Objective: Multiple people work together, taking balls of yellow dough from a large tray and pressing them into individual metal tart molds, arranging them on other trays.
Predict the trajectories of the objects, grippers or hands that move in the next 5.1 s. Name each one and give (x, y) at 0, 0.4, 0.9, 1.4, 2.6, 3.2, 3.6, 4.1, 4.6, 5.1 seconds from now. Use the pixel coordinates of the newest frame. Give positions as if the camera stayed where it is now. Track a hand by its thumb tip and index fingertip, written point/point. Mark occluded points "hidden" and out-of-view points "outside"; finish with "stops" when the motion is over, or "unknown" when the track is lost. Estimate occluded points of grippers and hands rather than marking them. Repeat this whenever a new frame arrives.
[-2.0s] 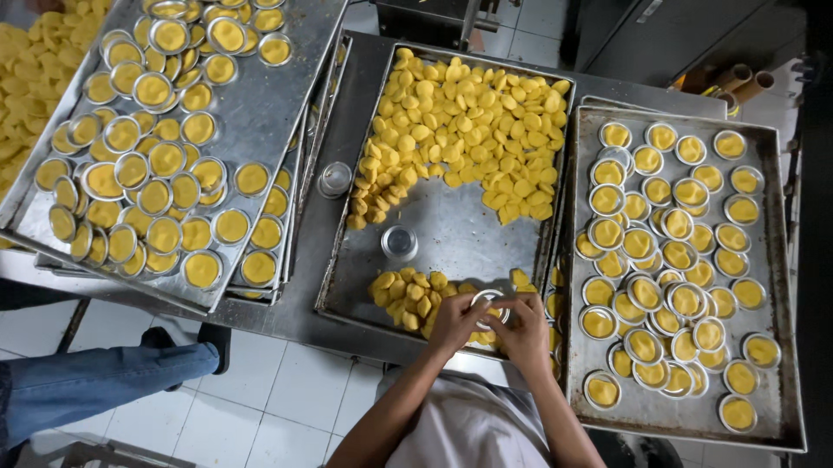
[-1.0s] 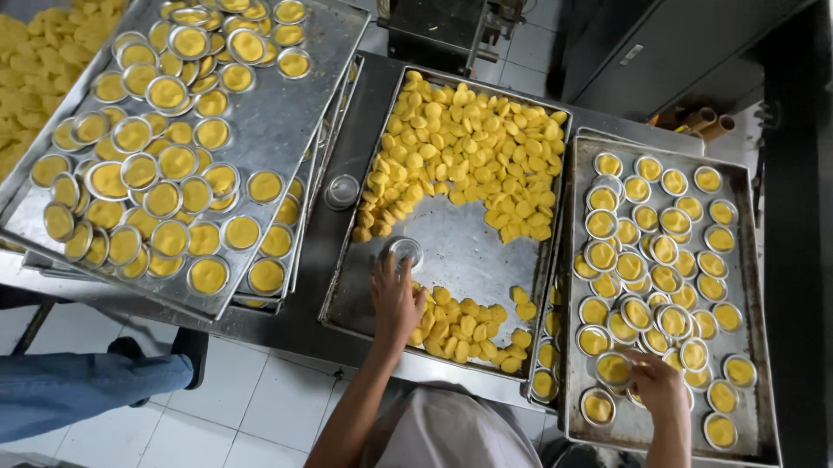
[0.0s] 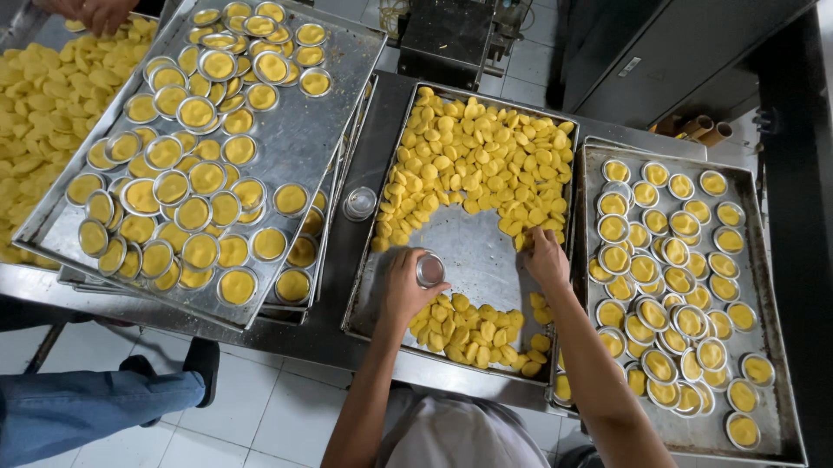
metal tart mold: (429, 270) (460, 281) (478, 301) (483, 310) (539, 344) (683, 410) (679, 427) stops
yellow dough piece: (522, 241) (526, 255) (528, 291) (512, 279) (538, 344) (682, 410) (679, 427) stops
metal tart mold: hidden (424, 265) (424, 265) (424, 265) (424, 265) (424, 265) (429, 266) (400, 272) (452, 301) (497, 328)
yellow dough piece: hidden hidden hidden hidden hidden hidden (531, 304) (499, 284) (467, 297) (495, 329)
left hand: (452, 288)/(425, 254) (483, 303)/(457, 259) (490, 294)/(481, 284) (493, 302)/(486, 294) (552, 341)/(546, 335) (463, 279)/(457, 249) (436, 278)/(421, 246) (418, 275)/(401, 256) (442, 290)/(445, 290) (498, 323)/(500, 317)
right hand: (530, 254)/(529, 234) (523, 266)/(534, 255) (534, 299)/(522, 278) (508, 283)/(521, 282) (540, 344)/(547, 321) (703, 416)/(710, 404) (547, 300)/(545, 284) (493, 294)/(493, 276) (468, 300)/(473, 285) (503, 322)/(504, 306)

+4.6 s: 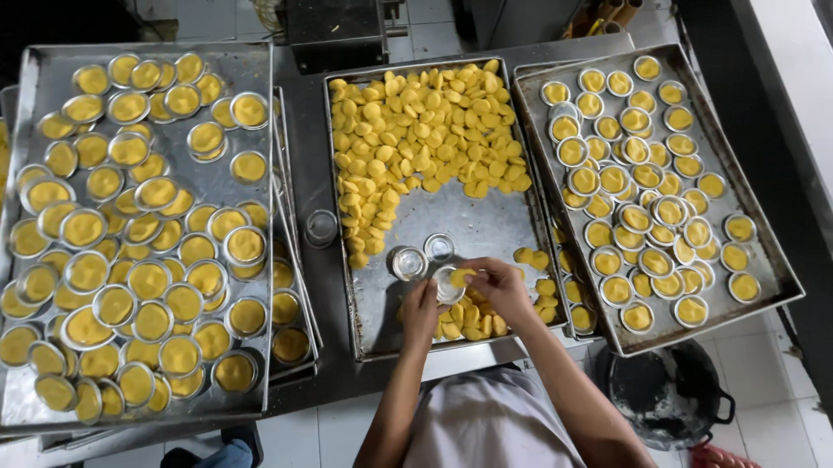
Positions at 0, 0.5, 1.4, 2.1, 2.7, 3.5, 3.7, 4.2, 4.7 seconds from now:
metal tart mold: (448, 283) (500, 294) (611, 235) stops
yellow dough piece: (461, 276) (497, 294) (611, 235) stops
metal tart mold: (409, 263) (409, 263) (406, 261) (454, 276) (498, 282) (531, 292) (524, 292) (501, 295) (489, 287)
yellow dough piece: hidden hidden (521, 257) (481, 273) (556, 286) (560, 300) (550, 302) hidden hidden
left hand: (434, 279)/(437, 275) (499, 288)/(499, 281) (421, 270)/(391, 245) (440, 268)/(447, 277) (484, 269)/(484, 278) (518, 289)/(519, 277) (517, 286)/(517, 277) (496, 286)/(497, 276) (483, 279)/(458, 255)
right hand: (464, 281)/(462, 264) (505, 289)/(500, 272) (530, 248)/(523, 232) (488, 278)/(480, 259) (552, 270)/(543, 268) (538, 295)/(537, 295) (531, 299)/(532, 303) (509, 303)/(509, 307) (497, 288)/(504, 302)

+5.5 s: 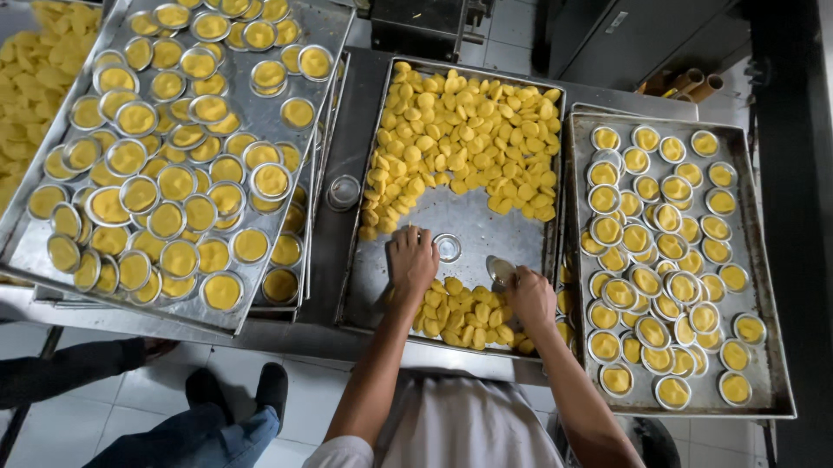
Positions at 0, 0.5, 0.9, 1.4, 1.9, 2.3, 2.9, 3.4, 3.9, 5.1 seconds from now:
metal tart mold: (501, 270) (420, 200) (340, 193) stops
yellow dough piece: hidden hidden hidden (527, 301) (522, 292) (519, 305) (641, 201) hidden hidden hidden
metal tart mold: hidden hidden hidden (421, 255) (487, 286) (517, 308) (641, 201) hidden hidden hidden
metal tart mold: hidden hidden hidden hidden (413, 256) (413, 256) (411, 253) (410, 252) (411, 255) (525, 313)
yellow dough piece: hidden hidden hidden hidden hidden hidden hidden hidden (504, 205) (523, 313)
left hand: (435, 247)/(426, 240) (435, 245)/(426, 238) (443, 255)/(433, 241) (441, 270)/(415, 232) (481, 273)/(483, 270) (521, 300)/(516, 298) (444, 265)/(431, 231) (425, 265)/(405, 241) (426, 270)/(403, 233) (533, 313)/(531, 306)
right hand: (511, 278)/(515, 281) (431, 208)/(430, 218) (370, 192)/(374, 208) (533, 301)/(524, 287) (526, 291)/(531, 273) (518, 310)/(528, 292) (650, 207)/(648, 209) (465, 247)/(468, 228) (495, 217)/(510, 200) (526, 308)/(526, 295)

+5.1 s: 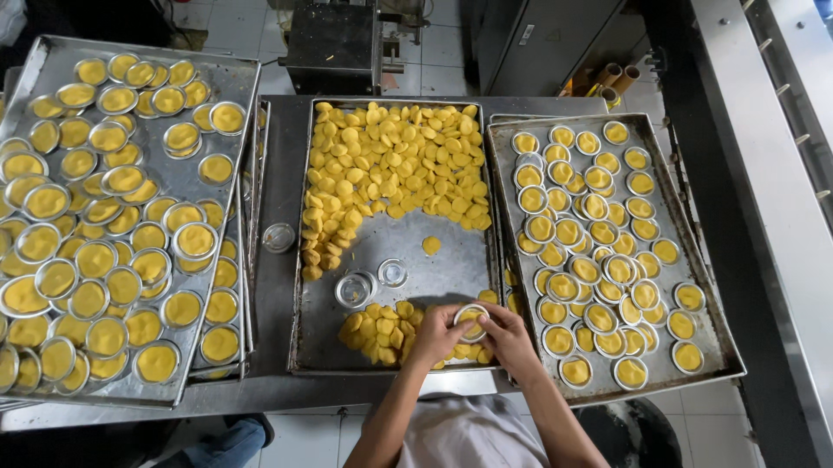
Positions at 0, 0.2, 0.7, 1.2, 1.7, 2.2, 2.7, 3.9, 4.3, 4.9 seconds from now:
metal tart mold: (471, 322) (519, 285) (550, 202) hidden hidden hidden hidden hidden hidden hidden
yellow dough piece: (471, 322) (519, 285) hidden hidden hidden hidden hidden hidden hidden hidden
metal tart mold: (355, 290) (355, 290) (352, 289) (349, 288) (417, 294) (460, 303) (449, 306) (504, 245) (323, 252) (274, 233)
yellow dough piece: (431, 244) (431, 244) (431, 244) (430, 247) (436, 293) (462, 307) (515, 303) hidden hidden (459, 315)
left hand: (479, 321)/(477, 314) (476, 324)/(469, 298) (381, 289)/(360, 260) (377, 277)/(354, 270) (410, 287)/(415, 291) (451, 295)/(456, 298) (458, 313)/(443, 296) (391, 296)/(382, 276) (386, 313)/(368, 285) (380, 302)/(355, 267)
right hand: (475, 317)/(473, 304) (523, 276)/(523, 272) (539, 212)/(544, 198) (424, 266)/(417, 255) (437, 299)/(438, 285) (461, 312)/(462, 293) (507, 309)/(511, 291) (505, 253)/(504, 255) (332, 262)/(336, 260) (448, 321)/(451, 303)

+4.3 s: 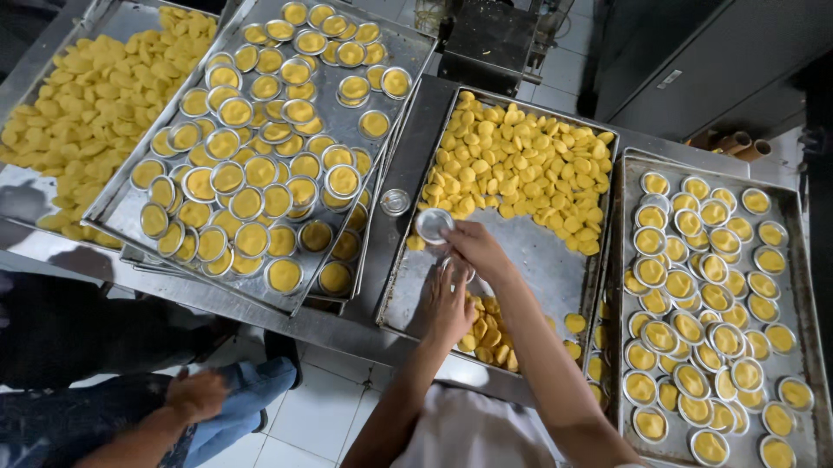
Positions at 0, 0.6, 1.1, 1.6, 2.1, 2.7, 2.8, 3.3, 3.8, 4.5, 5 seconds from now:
metal tart mold: (435, 225) (394, 194) stops
yellow dough piece: hidden (540, 327) (548, 321) (535, 325) (545, 331) (632, 173) stops
metal tart mold: (454, 269) (455, 270) (490, 283) (528, 320) (546, 331) (632, 173) stops
metal tart mold: hidden hidden (456, 266) (456, 266) (456, 266) (456, 265) (456, 265) (457, 265) (526, 324) (622, 371) hidden
yellow dough piece: hidden hidden hidden hidden hidden hidden hidden hidden (582, 341) (617, 373) hidden
left hand: (472, 301)/(466, 269) (466, 289)/(453, 249) (498, 297)/(490, 278) (532, 312)/(518, 329) (546, 336)/(537, 340) (474, 284)/(467, 252) (468, 284)/(452, 253) (465, 281)/(456, 249) (532, 327)/(524, 306) (611, 368)/(603, 369) (498, 318)/(492, 304)
right hand: (447, 236)/(448, 236) (535, 328)/(540, 312) (556, 324)/(557, 310) (533, 325)/(539, 313) (558, 324)/(552, 316) (600, 254)/(596, 249) (559, 285)/(554, 288) (559, 334)/(562, 322) (579, 338)/(580, 325) (631, 367)/(622, 368) (697, 282)/(717, 276)

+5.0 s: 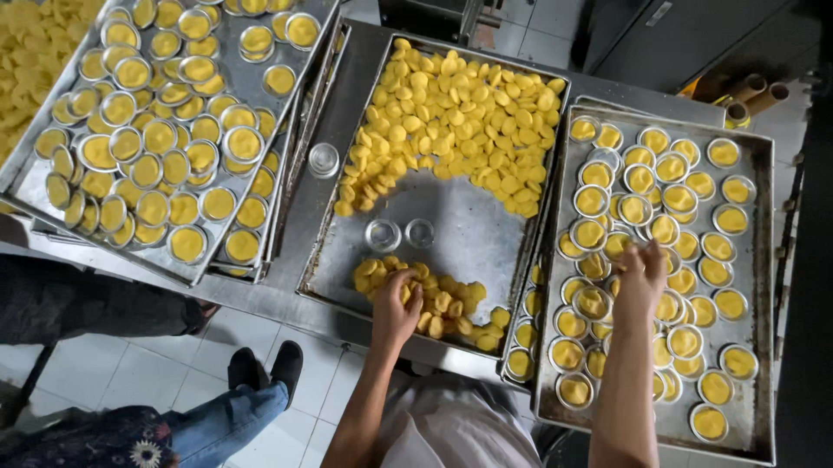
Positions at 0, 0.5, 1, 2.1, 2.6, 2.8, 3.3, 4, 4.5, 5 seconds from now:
metal tart mold: (381, 235) (388, 231) (397, 258) (617, 234) hidden hidden hidden hidden hidden hidden
yellow dough piece: hidden hidden (460, 304) (618, 234) hidden hidden hidden hidden hidden hidden
metal tart mold: hidden hidden (386, 233) (386, 233) (382, 233) (382, 228) (372, 230) (406, 253) (475, 286) (515, 292)
yellow dough piece: hidden hidden hidden hidden hidden hidden (425, 267) (440, 259) (481, 298) (515, 292)
left hand: (420, 285)/(417, 271) (395, 248)/(386, 215) (410, 276)/(409, 248) (402, 247)/(385, 212) (391, 249)/(380, 215) (390, 249)/(379, 211) (381, 248)/(372, 210) (407, 254)/(407, 248) (477, 291)/(469, 300) (482, 297)/(478, 279)
right hand: (627, 247)/(653, 240) (484, 304)/(485, 284) (455, 301)/(464, 286) (620, 243)/(633, 233) (447, 280)/(444, 261) (428, 273)/(433, 252) (416, 277)/(426, 263) (433, 263)/(442, 246) (475, 305)/(481, 290) (514, 293)/(513, 296)

